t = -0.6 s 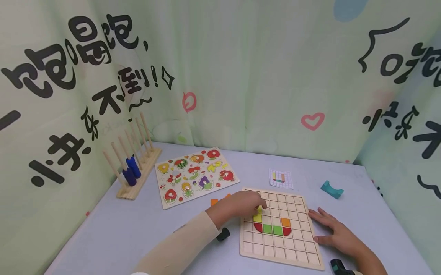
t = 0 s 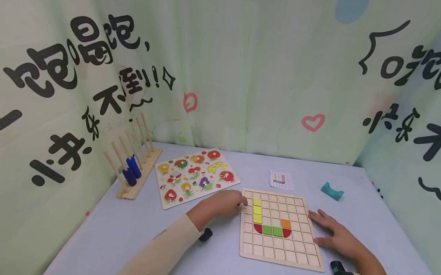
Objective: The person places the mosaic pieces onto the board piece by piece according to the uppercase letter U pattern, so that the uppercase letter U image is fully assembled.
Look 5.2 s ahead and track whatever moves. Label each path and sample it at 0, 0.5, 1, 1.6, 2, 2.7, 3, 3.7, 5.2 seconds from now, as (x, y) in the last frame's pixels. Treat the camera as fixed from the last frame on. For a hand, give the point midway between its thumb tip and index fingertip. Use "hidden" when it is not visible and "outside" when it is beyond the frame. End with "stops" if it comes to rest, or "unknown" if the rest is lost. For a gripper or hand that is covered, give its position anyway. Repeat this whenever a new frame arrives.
orange square mosaic tile: hidden hidden (215, 203) (215, 204) (215, 203) (219, 202) (222, 201) (231, 198) (263, 206)
left hand: (249, 207) (235, 204) (226, 204) (223, 205) (223, 204) (227, 201) (230, 201) (238, 198) (271, 207)

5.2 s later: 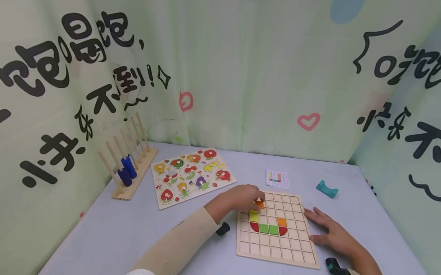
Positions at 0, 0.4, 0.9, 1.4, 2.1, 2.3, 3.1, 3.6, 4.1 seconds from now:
orange square mosaic tile: (260, 205) (267, 207) (273, 210) (278, 210) (280, 212) stops
left hand: (267, 206) (274, 208) (281, 211) (285, 211) (287, 212) (287, 212) (287, 213) (284, 211) (272, 206)

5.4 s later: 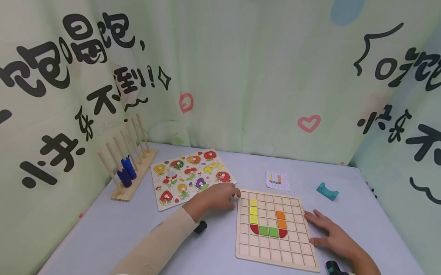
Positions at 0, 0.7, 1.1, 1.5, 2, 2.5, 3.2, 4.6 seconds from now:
orange square mosaic tile: hidden (226, 200) (226, 200) (226, 200) (226, 198) (229, 196) (243, 196) (266, 202)
left hand: (243, 202) (236, 201) (234, 201) (233, 201) (234, 199) (237, 197) (250, 197) (273, 202)

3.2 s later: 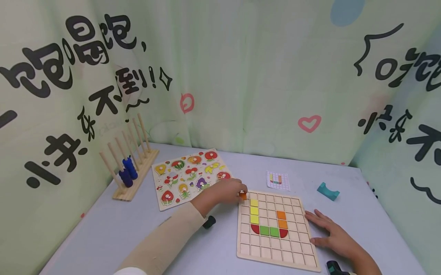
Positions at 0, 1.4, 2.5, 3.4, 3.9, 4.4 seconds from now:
orange square mosaic tile: (243, 196) (267, 201) (276, 204) (280, 207) stops
left hand: (251, 197) (273, 202) (282, 205) (286, 205) stops

